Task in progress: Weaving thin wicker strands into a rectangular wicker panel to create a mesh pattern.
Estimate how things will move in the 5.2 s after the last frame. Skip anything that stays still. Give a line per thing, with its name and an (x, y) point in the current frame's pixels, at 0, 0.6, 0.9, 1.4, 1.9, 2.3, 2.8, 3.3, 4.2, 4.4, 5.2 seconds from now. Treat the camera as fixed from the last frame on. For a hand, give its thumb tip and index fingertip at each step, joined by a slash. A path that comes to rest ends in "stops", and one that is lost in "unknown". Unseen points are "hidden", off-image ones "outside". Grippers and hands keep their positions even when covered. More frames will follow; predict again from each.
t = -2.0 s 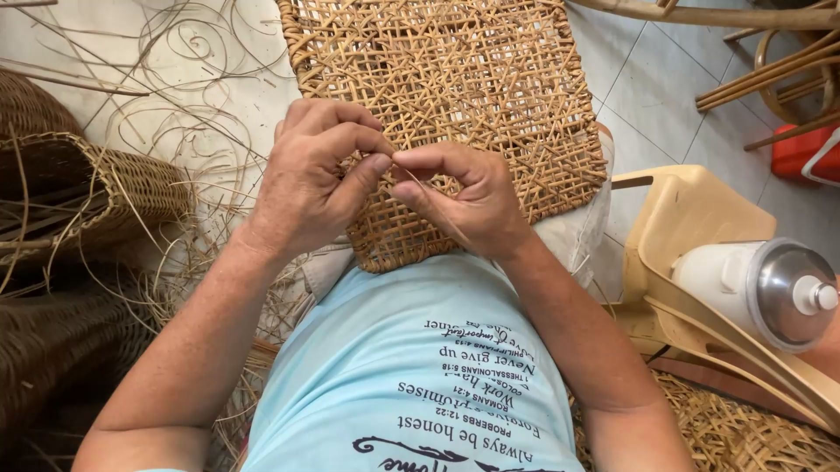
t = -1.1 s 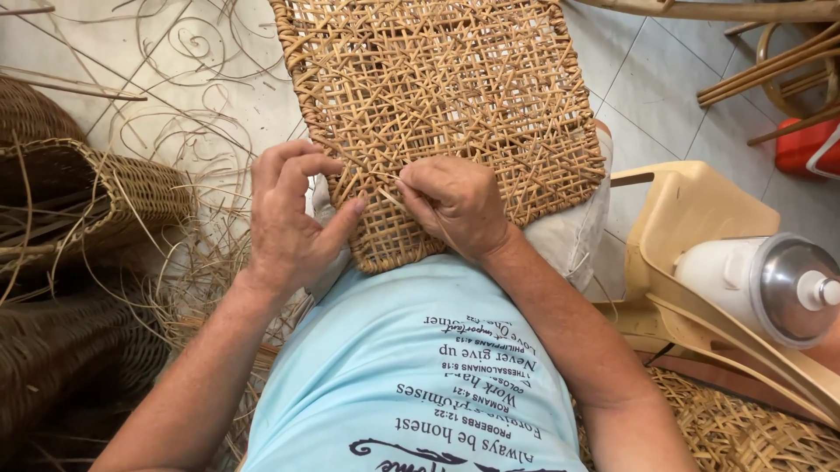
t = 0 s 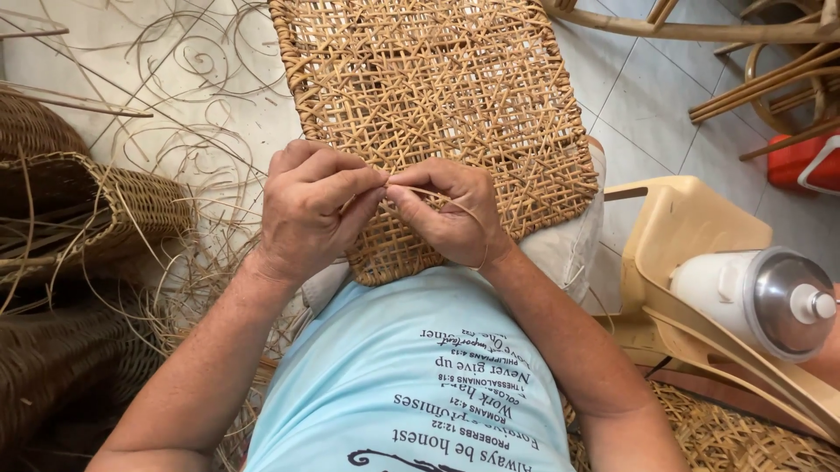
rectangular woven wicker panel: (436, 125) (436, 125) (430, 120) (426, 120) (424, 122) stops
thin wicker strand: (449, 201) (405, 194) (432, 163) (387, 134) (338, 158) (383, 166) (432, 175) (422, 185) (413, 246) (405, 263) (401, 272)
left hand: (377, 183)/(380, 182) (370, 203)/(344, 147) (365, 230)/(319, 155) (366, 227)/(323, 151) (366, 227)/(325, 153) (356, 204)/(337, 159) (363, 190)/(372, 183) (373, 185)/(372, 182) (346, 225)/(306, 159) (366, 244)/(353, 179) (369, 239)/(354, 173)
right hand: (390, 187)/(386, 181) (390, 166)/(388, 180) (379, 161)/(382, 176) (366, 164)/(374, 179) (351, 167)/(351, 179) (372, 166)/(372, 188) (374, 181)/(364, 189) (373, 179)/(356, 188) (384, 205)/(368, 200) (381, 216)/(366, 208) (384, 220)/(368, 212)

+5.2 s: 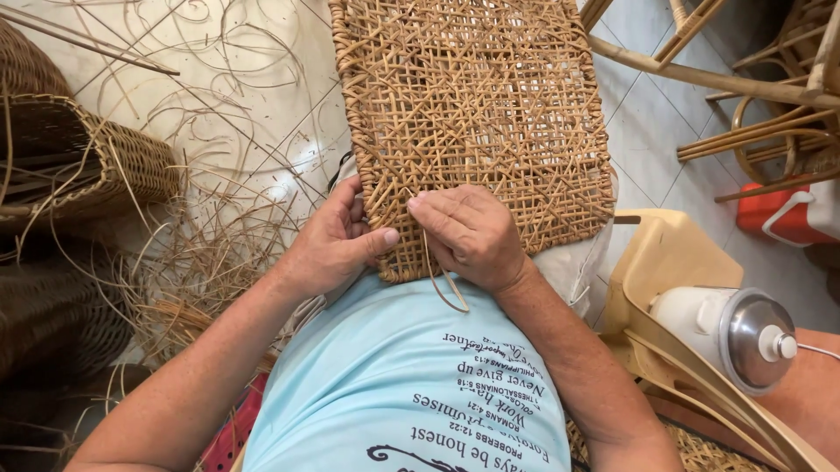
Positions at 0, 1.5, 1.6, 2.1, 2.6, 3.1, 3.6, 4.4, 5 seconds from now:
thin wicker strand: (433, 273) (470, 240) (476, 231) (477, 242) (472, 243) (464, 260) (478, 235) (464, 227) (439, 179)
left hand: (402, 236)/(390, 167) (399, 238)/(392, 172) (398, 238)/(390, 170) (397, 238)/(390, 171) (396, 238)/(388, 171) (396, 241)/(388, 174) (406, 241)/(363, 153) (423, 176)/(432, 175) (436, 173)/(443, 170)
right hand: (421, 218)/(408, 209) (428, 211)/(413, 194) (428, 198)/(419, 188) (427, 197)/(419, 189) (422, 197)/(414, 189) (422, 218)/(409, 213) (430, 196)/(428, 186) (476, 182)/(446, 161) (441, 172)/(428, 184)

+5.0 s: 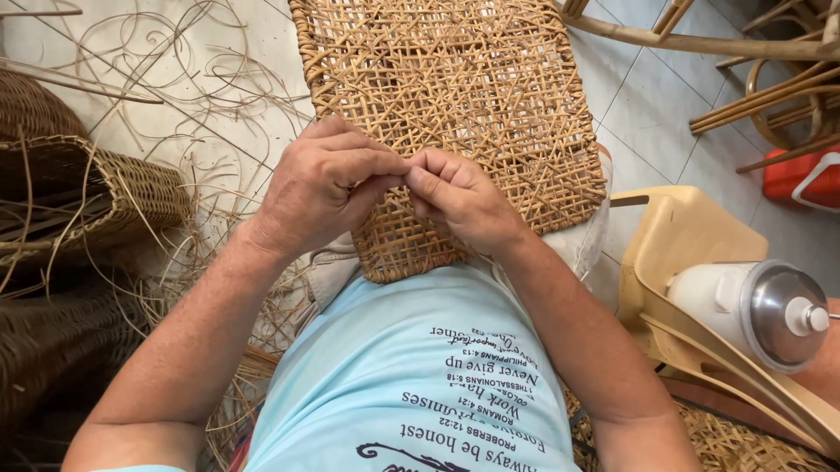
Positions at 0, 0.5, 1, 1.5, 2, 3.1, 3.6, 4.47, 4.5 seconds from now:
thin wicker strand: (409, 177) (396, 201) (392, 197) (423, 207) (402, 194) (396, 210) stops
left hand: (403, 172)/(410, 169) (356, 212)/(313, 145) (362, 214)/(325, 141) (386, 175)/(391, 173) (396, 175)/(397, 180) (356, 205)/(347, 167) (357, 204)/(349, 171) stops
right hand: (413, 170)/(401, 183) (399, 184)/(390, 192) (394, 191)/(387, 191) (423, 181)/(396, 179) (405, 195)/(398, 187) (398, 205)/(388, 202) stops

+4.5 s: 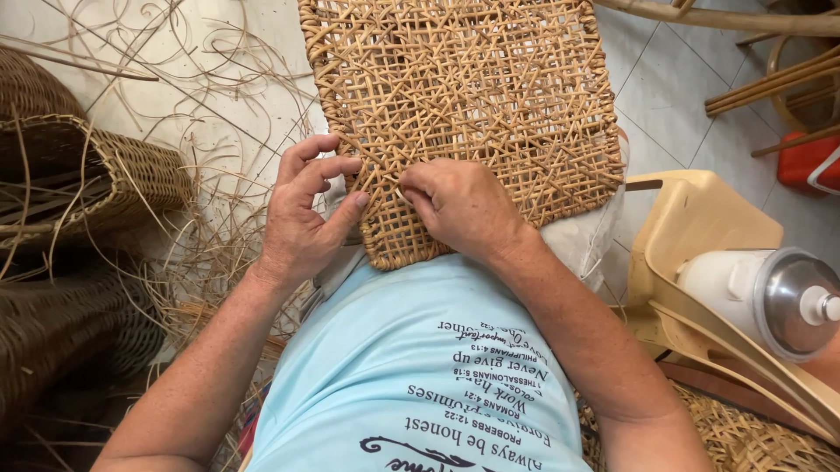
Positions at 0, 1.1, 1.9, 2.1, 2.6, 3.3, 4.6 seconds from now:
thin wicker strand: (403, 194) (449, 201) (411, 187) (384, 172) (414, 188) (436, 193) (404, 190)
left hand: (366, 192)/(357, 160) (368, 191)/(361, 161) (369, 193)/(363, 165) (370, 193)/(364, 165) (369, 193)/(363, 165) (379, 203)/(375, 173) (381, 180)/(367, 171)
right hand: (406, 185)/(396, 187) (398, 169)/(394, 176) (422, 169)/(402, 183) (411, 167)/(392, 179) (405, 165)/(390, 171) (441, 153)/(410, 165) (413, 173)/(398, 179)

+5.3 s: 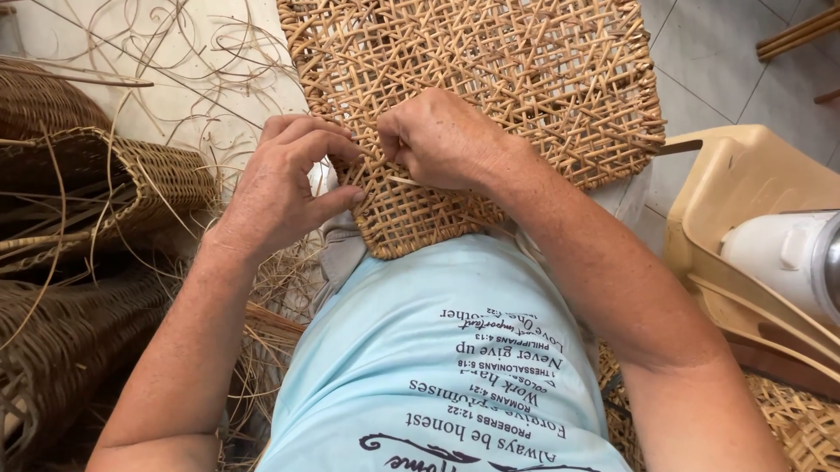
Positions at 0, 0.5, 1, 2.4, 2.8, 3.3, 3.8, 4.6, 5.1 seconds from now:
thin wicker strand: (398, 180) (401, 178) (401, 178) (388, 160) (395, 179) (408, 193) (398, 205) (389, 184) (391, 163)
left hand: (364, 200)/(357, 160) (367, 199)/(360, 162) (369, 198)/(362, 164) (392, 168)/(379, 150) (400, 201)/(388, 181) (407, 218)/(403, 199) (396, 219)/(384, 215) (362, 212)/(361, 171) (383, 166)/(373, 150)
right hand: (400, 156)/(394, 162) (399, 155)/(391, 162) (398, 157)/(388, 168) (393, 169)/(388, 167) (394, 186)/(400, 186) (408, 207)/(421, 217) (402, 210)/(437, 229) (399, 186)/(394, 189) (412, 177)/(396, 160)

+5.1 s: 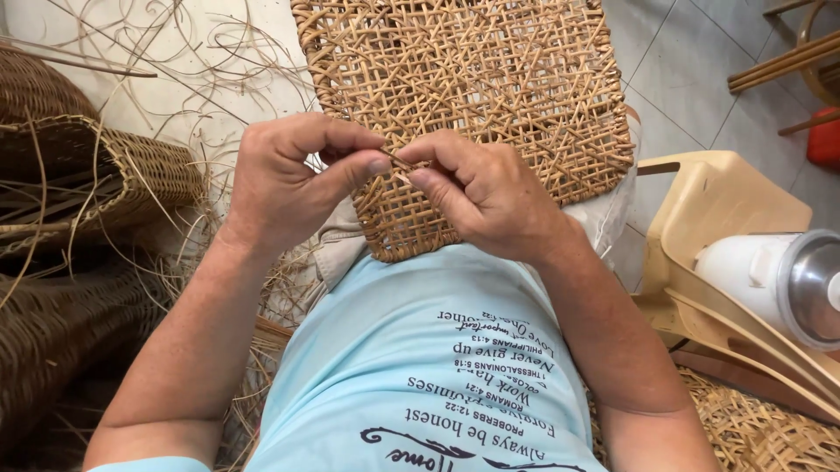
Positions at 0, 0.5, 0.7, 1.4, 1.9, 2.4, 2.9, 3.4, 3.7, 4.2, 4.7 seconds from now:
thin wicker strand: (398, 161) (397, 166) (444, 207) (405, 173) (435, 192) (403, 183) (464, 221) (438, 209) (424, 183) (405, 168) (400, 168)
left hand: (390, 164)/(381, 148) (379, 154)/(376, 147) (383, 152)/(380, 146) (387, 158)/(374, 135) (360, 189)/(324, 132) (364, 189)/(327, 132) (373, 166)/(372, 132) (379, 153)/(381, 144) (387, 147)/(385, 142) (383, 164)/(374, 128) (378, 188)/(358, 136)

